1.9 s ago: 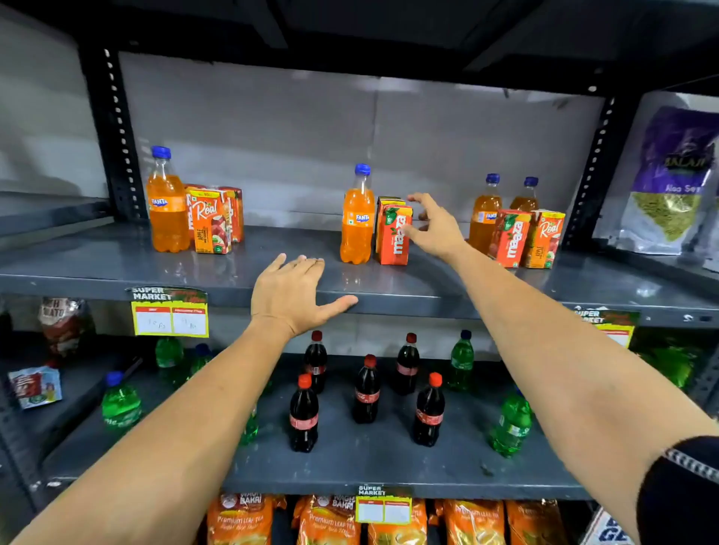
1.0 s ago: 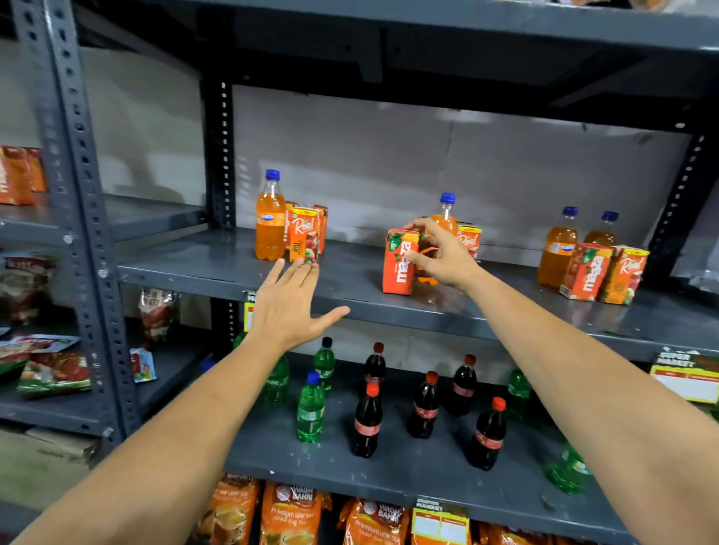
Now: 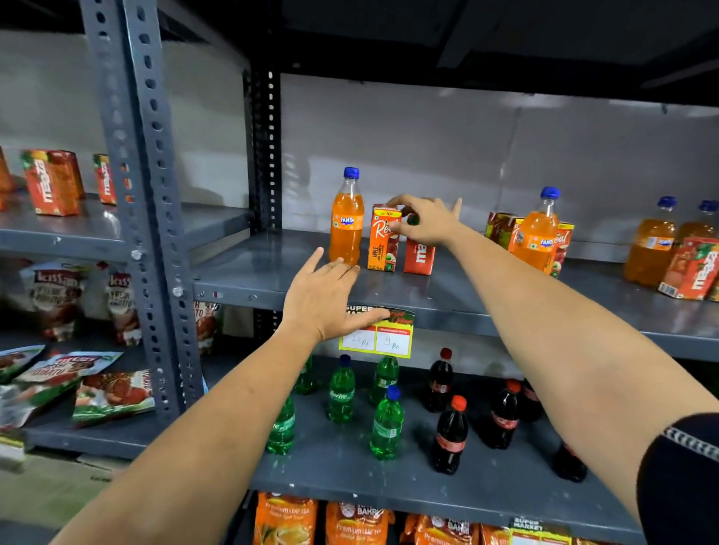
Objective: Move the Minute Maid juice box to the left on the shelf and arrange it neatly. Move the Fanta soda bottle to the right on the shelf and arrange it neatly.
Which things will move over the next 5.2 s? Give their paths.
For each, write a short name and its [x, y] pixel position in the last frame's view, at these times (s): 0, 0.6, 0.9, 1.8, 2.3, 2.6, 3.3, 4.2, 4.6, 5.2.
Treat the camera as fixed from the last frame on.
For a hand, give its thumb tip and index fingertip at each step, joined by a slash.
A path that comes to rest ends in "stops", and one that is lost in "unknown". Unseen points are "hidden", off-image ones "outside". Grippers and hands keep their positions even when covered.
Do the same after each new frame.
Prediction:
orange Real juice box: [384, 238] [437, 257] [554, 271] [574, 257] stops
orange Fanta bottle: [347, 222] [347, 222] [347, 222] [347, 222] [347, 222] [347, 222] [395, 232] [650, 253] stops
left hand: [387, 308]/[351, 270] [409, 320]/[369, 292] [520, 322]/[477, 302] [563, 323]/[517, 301] [411, 313]/[362, 288] [367, 306]/[331, 276] [375, 304]/[342, 278] [656, 320]/[595, 318] [659, 320]/[599, 320] [611, 323]/[540, 313]
right hand: [390, 223]/[392, 205] [457, 244]/[457, 226] [576, 256]/[568, 236] [591, 239]/[594, 230] [453, 243]/[468, 254] [368, 224]/[384, 226] [384, 232]/[404, 229] [645, 253]/[665, 257] [711, 222]/[718, 215] [702, 271]/[692, 254]

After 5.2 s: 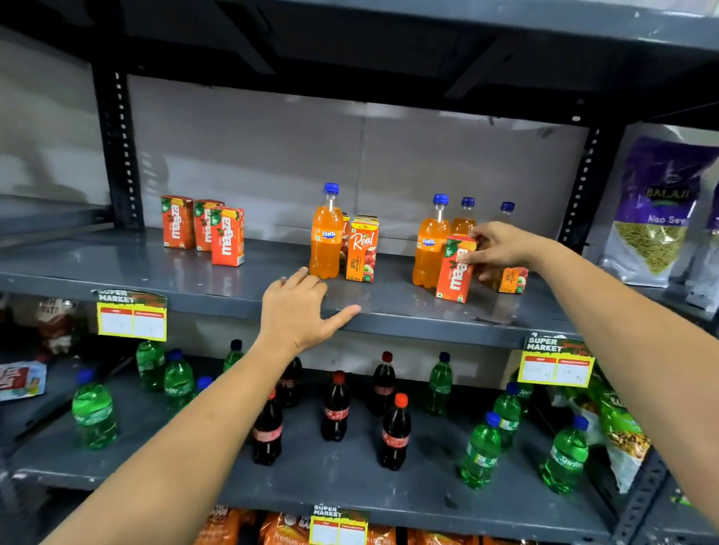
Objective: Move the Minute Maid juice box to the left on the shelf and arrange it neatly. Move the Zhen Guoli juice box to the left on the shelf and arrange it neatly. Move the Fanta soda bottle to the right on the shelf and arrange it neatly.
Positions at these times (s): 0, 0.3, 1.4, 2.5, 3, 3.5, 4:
red Maaza juice box: [456, 269] [345, 264] [157, 229] stops
orange Real juice box: [512, 275] [512, 275] hidden [507, 262] [507, 262] [464, 269] [298, 256]
left hand: [349, 304]/[314, 299] [243, 305]/[212, 291] [121, 292]/[113, 270] [420, 322]/[384, 303] [421, 319]/[381, 297] [368, 314]/[332, 293] [275, 301]/[246, 272]
right hand: [454, 260]/[459, 245] [341, 252]/[349, 241] [155, 232]/[182, 210] [498, 276]/[513, 242] [496, 268]/[521, 233] [451, 263]/[480, 227] [278, 254]/[302, 214]

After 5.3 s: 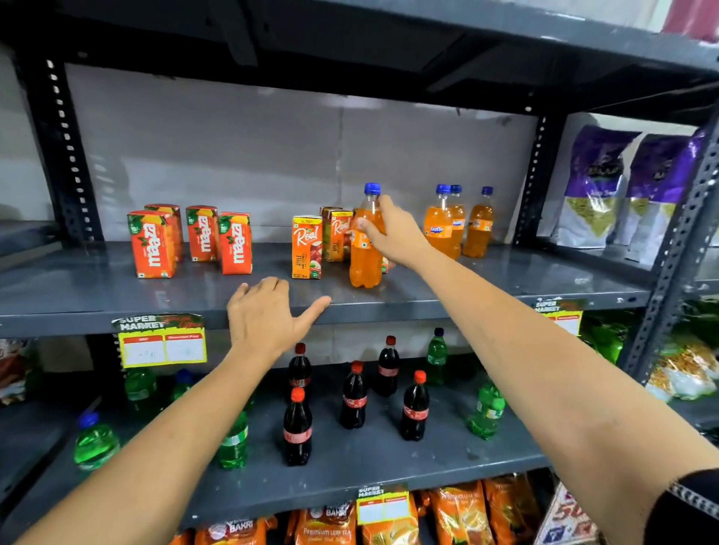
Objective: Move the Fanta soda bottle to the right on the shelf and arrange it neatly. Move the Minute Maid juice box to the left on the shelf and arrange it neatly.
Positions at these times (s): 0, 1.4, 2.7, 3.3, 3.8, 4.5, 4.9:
red Maaza juice box: [235, 244] [235, 244] [209, 242] [199, 243] [187, 243] stops
orange Fanta bottle: [367, 239] [492, 232] stops
left hand: [327, 298]/[282, 303] [439, 302]/[392, 294] [137, 313]/[121, 297] [137, 242]/[123, 223] [144, 244]/[134, 216] stops
right hand: [359, 220]/[373, 205] [498, 228]/[514, 222] [214, 247]/[232, 239] [210, 239]/[216, 223] [197, 240]/[209, 219] stops

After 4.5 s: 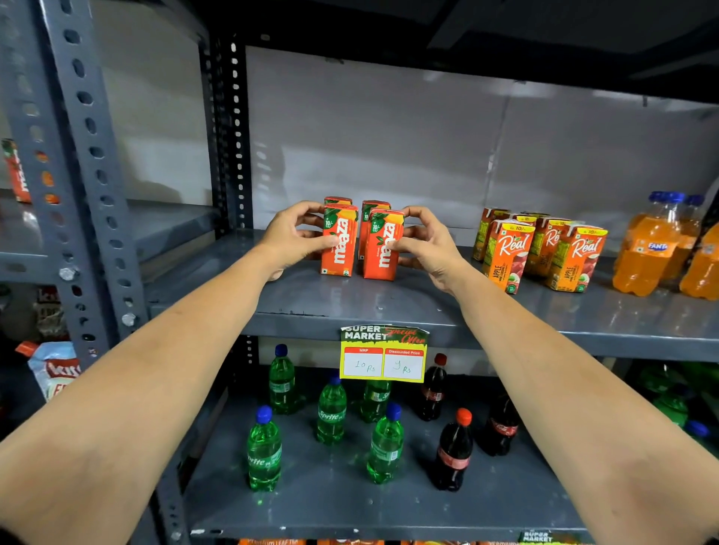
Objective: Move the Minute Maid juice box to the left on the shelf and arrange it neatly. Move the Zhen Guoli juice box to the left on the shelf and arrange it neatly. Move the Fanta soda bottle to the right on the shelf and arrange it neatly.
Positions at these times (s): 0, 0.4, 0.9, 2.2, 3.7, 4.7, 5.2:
orange Real juice box: [508, 256] [508, 256] [508, 256] [508, 256] [534, 255] [541, 255] [543, 255]
left hand: [336, 239]/[325, 211] [336, 240]/[325, 211] [337, 240]/[325, 214] [455, 271]/[426, 199] [553, 276]/[539, 220] [563, 278]/[543, 213] [586, 277]/[552, 212]
right hand: [389, 239]/[399, 218] [388, 240]/[398, 218] [387, 241]/[399, 218] [545, 233]/[579, 197] [592, 274]/[601, 225] [590, 273]/[599, 226] [616, 275]/[635, 222]

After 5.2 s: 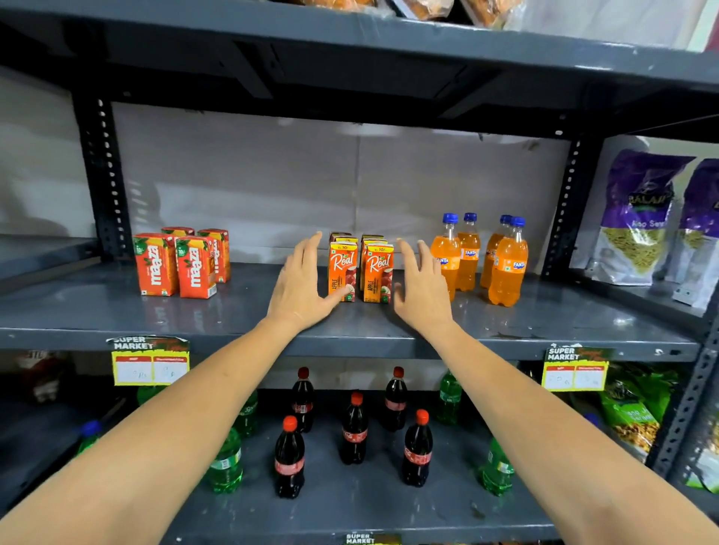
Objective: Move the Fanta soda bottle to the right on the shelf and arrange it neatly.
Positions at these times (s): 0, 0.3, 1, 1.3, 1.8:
orange Fanta bottle: [445, 258] [445, 258] [447, 261] [469, 263] [477, 263]
orange Fanta bottle: [509, 265] [509, 265] [510, 265] [526, 264] [523, 265]
left hand: [352, 289]/[321, 235] [377, 303]/[355, 247] [455, 285]/[433, 253] [478, 285]/[454, 256] [491, 287]/[462, 262]
right hand: [394, 286]/[402, 240] [435, 299]/[467, 252] [503, 278]/[525, 260] [520, 278]/[535, 262] [518, 280]/[534, 261]

